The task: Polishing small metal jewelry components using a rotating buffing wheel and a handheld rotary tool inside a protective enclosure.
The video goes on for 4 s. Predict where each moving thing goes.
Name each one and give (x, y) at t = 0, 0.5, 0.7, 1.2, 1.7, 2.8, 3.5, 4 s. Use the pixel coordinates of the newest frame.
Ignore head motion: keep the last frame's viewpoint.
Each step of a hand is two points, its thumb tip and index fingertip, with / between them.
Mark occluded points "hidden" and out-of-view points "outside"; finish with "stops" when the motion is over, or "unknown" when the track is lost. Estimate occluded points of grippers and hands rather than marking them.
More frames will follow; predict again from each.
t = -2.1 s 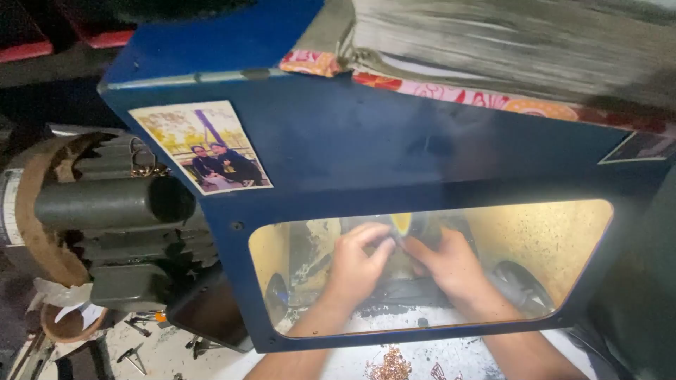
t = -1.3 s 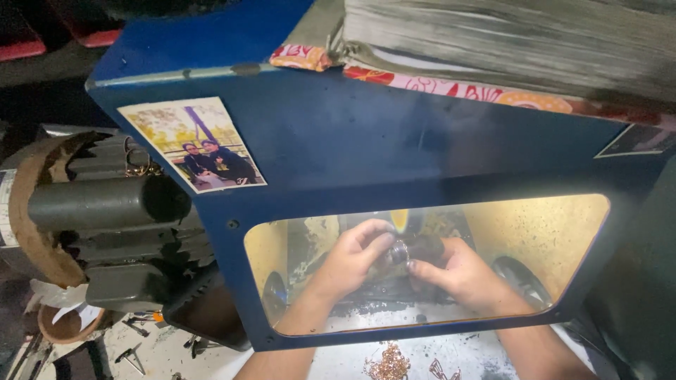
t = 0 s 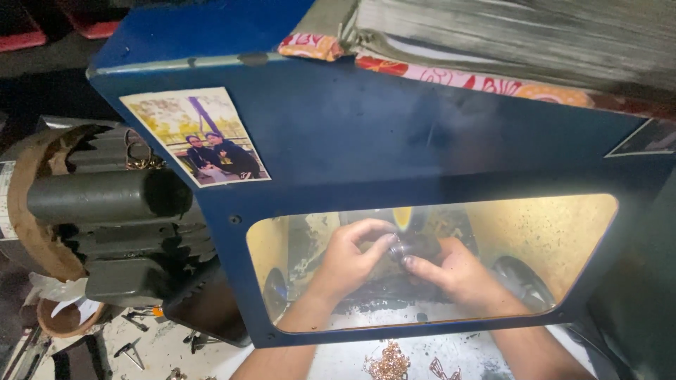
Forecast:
small shiny metal link chain: (398, 251) (404, 242) (397, 232) (403, 252) (403, 246) (398, 249) (395, 233) (406, 250)
right hand: (396, 259)/(394, 269) (409, 253)/(408, 253) (401, 235)/(406, 254) (404, 260)/(413, 275) (407, 251)/(408, 268) (401, 258)/(397, 272) (398, 232)/(401, 252) (408, 263)/(409, 276)

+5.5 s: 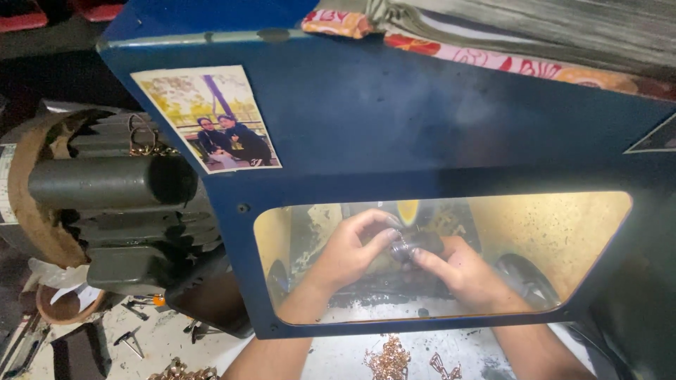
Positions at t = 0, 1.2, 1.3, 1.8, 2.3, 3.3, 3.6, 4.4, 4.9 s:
small shiny metal link chain: (404, 248) (399, 228) (398, 228) (408, 252) (403, 243) (399, 228) (404, 245) (400, 247) (408, 241)
right hand: (411, 253)/(390, 252) (398, 233)/(405, 243) (394, 230)/(402, 240) (406, 266)/(401, 257) (409, 255)/(397, 254) (407, 228)/(400, 243) (413, 256)/(400, 264) (406, 257)/(400, 269) (415, 243)/(408, 267)

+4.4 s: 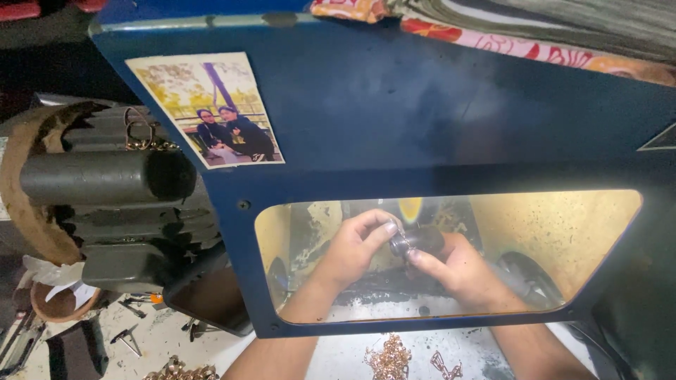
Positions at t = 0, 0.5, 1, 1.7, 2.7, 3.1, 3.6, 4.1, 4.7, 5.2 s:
small shiny metal link chain: (402, 243) (410, 237) (403, 229) (404, 229) (408, 250) (427, 294) (417, 303) (418, 302) (404, 228) (402, 236)
left hand: (396, 223)/(401, 230) (399, 226)/(408, 222) (393, 222)/(396, 208) (387, 223)/(398, 214) (391, 240)/(397, 243) (391, 301)/(392, 300) (414, 313)/(417, 293) (414, 298)/(413, 290) (402, 224)/(402, 214) (400, 229)/(403, 218)
right hand: (408, 253)/(401, 265) (418, 239)/(411, 263) (415, 226)/(411, 248) (415, 226)/(406, 243) (424, 263)/(420, 263) (428, 296)/(424, 280) (421, 304)/(413, 286) (413, 297)/(412, 283) (393, 226)/(392, 237) (394, 224)/(395, 237)

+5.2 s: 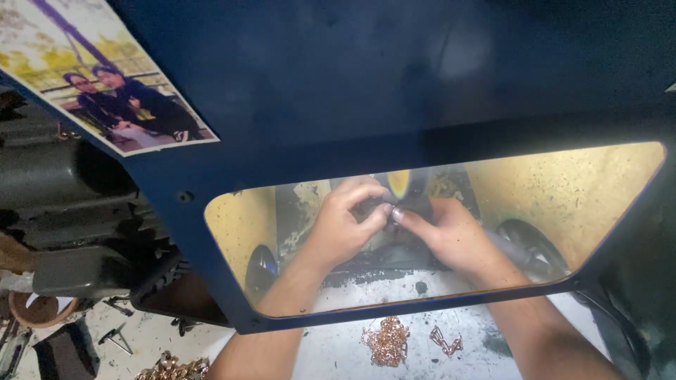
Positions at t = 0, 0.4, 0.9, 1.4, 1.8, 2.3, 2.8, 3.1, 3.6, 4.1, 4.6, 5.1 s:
left hand: (390, 205)/(393, 193) (393, 198)/(386, 181) (393, 188)/(382, 178) (393, 209)/(392, 194) (386, 207)/(386, 198) (390, 197)/(380, 196) (396, 197)/(394, 189) (394, 203)/(395, 194) (396, 192)/(392, 184) (395, 197)/(389, 186) (393, 221)/(390, 198) (389, 205)/(393, 197)
right hand: (383, 200)/(386, 213) (394, 195)/(387, 221) (398, 193)/(388, 221) (395, 215)/(398, 240) (387, 206)/(413, 230) (392, 204)/(429, 233) (380, 210)/(402, 220) (382, 201)/(383, 214) (400, 197)/(389, 213) (404, 205)/(397, 221) (397, 193)/(381, 205) (398, 199)/(394, 213)

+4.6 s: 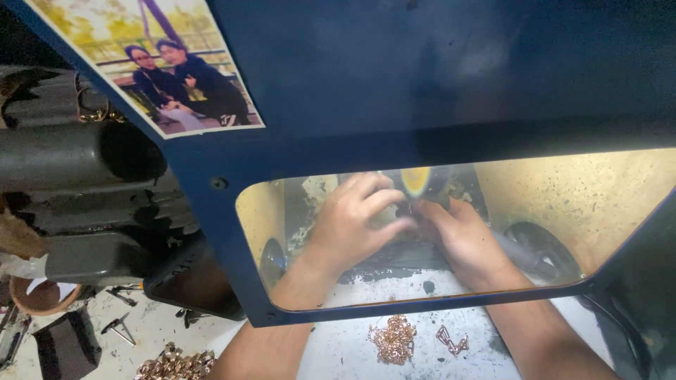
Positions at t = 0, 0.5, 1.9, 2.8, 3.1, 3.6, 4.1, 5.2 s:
left hand: (406, 219)/(405, 196) (403, 203)/(408, 195) (406, 202)/(404, 190) (410, 207)/(410, 199) (405, 203)/(404, 196) (408, 197)/(403, 181) (407, 188)/(399, 178) (410, 215)/(416, 202)
right hand: (413, 191)/(394, 203) (412, 197)/(406, 211) (409, 208)/(416, 179) (411, 210)/(408, 184) (402, 204)/(393, 207) (417, 197)/(404, 208) (417, 194)/(402, 210) (407, 216)/(408, 224)

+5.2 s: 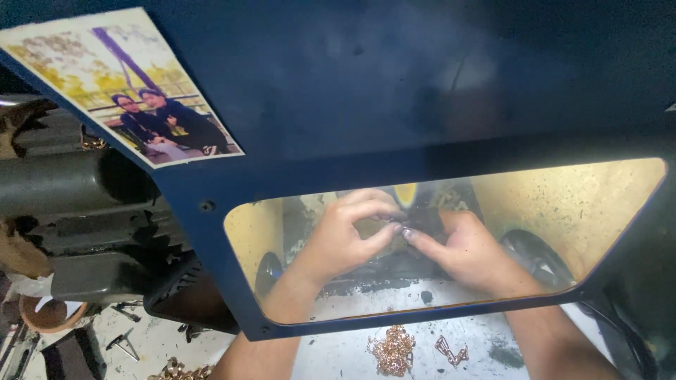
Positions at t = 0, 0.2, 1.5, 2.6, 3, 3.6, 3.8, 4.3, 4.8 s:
small shiny metal link chain: (402, 227) (403, 227) (407, 214) (403, 215) (441, 292) (498, 273) (498, 273) (498, 273) hidden
rose-gold link chain: hidden hidden hidden hidden hidden hidden (393, 333) (425, 291) (418, 253)
left hand: (401, 227)/(406, 213) (397, 227)/(405, 216) (401, 206)/(396, 196) (397, 204)/(391, 196) (391, 210)/(394, 218) (406, 222)/(406, 233) (407, 223)/(404, 234) (408, 307)/(418, 290) (407, 239)/(410, 241)
right hand: (398, 227)/(401, 235) (399, 230)/(406, 245) (417, 208)/(407, 236) (411, 210)/(407, 227) (442, 291)/(442, 295) outside/(437, 344) (404, 348)/(417, 339) (429, 307)/(435, 254) (442, 265)/(434, 237)

